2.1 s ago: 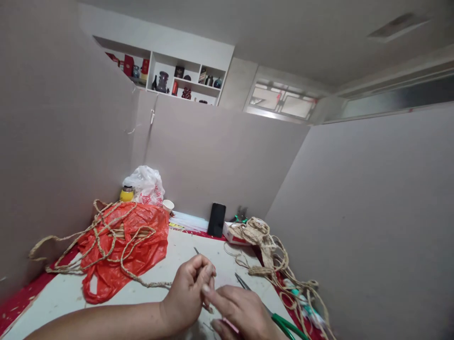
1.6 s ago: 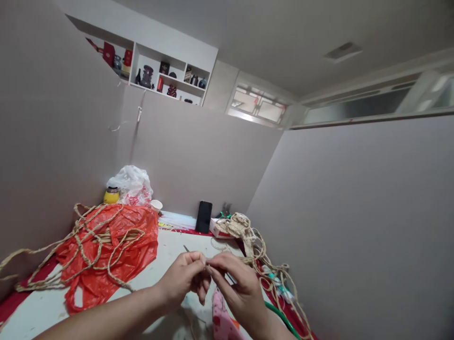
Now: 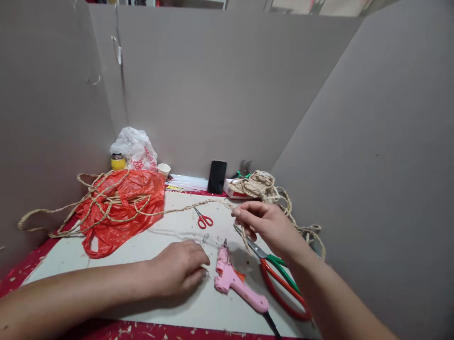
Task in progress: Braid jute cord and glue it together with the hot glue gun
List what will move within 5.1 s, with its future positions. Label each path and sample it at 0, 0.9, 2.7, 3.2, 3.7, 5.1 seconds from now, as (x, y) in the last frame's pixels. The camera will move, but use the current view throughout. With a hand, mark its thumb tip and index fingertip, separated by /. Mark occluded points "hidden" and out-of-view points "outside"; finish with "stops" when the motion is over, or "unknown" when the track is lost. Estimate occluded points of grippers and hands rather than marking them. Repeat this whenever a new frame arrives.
long braided jute cord: (138, 212) (116, 227) (141, 227) (135, 222) (123, 222) (113, 208)
left hand: (203, 270)/(209, 271) (196, 244)/(209, 242) (103, 196)/(100, 191) (71, 115)/(67, 111) (72, 80)/(67, 78) (218, 252)/(212, 240)
right hand: (231, 211)/(235, 220) (204, 256)/(204, 256) unknown

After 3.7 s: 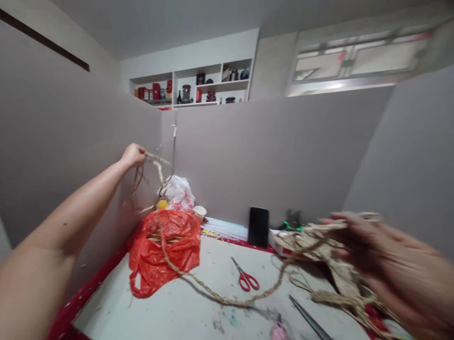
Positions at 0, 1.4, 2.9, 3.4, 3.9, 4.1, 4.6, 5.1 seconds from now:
long braided jute cord: (167, 258) (164, 243) (170, 248) (167, 247) (169, 241) stops
left hand: (152, 153)/(149, 151) (263, 314)/(255, 298) unknown
right hand: (338, 213)/(327, 219) (272, 295)/(270, 291) (286, 291)/(288, 289) (276, 302)/(275, 296) (270, 297)/(273, 295) (274, 303)/(277, 301) (274, 303)/(272, 297) (276, 288)/(276, 296)

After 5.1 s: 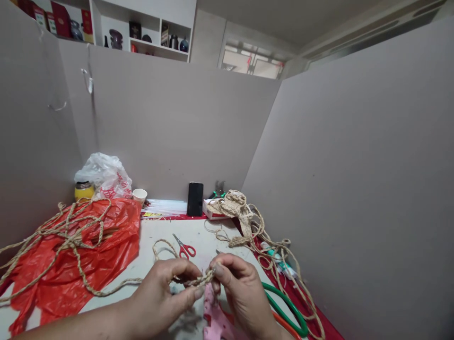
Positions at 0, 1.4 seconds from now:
left hand: (203, 290)/(203, 286) (212, 299)/(210, 300)
right hand: (213, 265)/(213, 271) (209, 286)/(209, 288)

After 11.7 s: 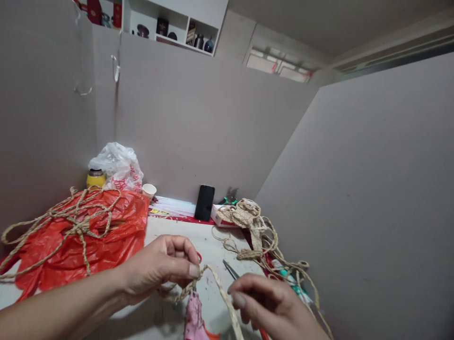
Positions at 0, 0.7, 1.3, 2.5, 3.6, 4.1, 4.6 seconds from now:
left hand: (202, 271)/(195, 265) (209, 293)/(201, 285) (211, 295)/(207, 297) (210, 273)/(203, 290) (212, 302)/(214, 314) (211, 294)/(208, 306) (218, 300)/(216, 310)
right hand: (231, 289)/(230, 300) (210, 286)/(210, 290) (234, 269)/(216, 270) (221, 281)/(217, 273) unknown

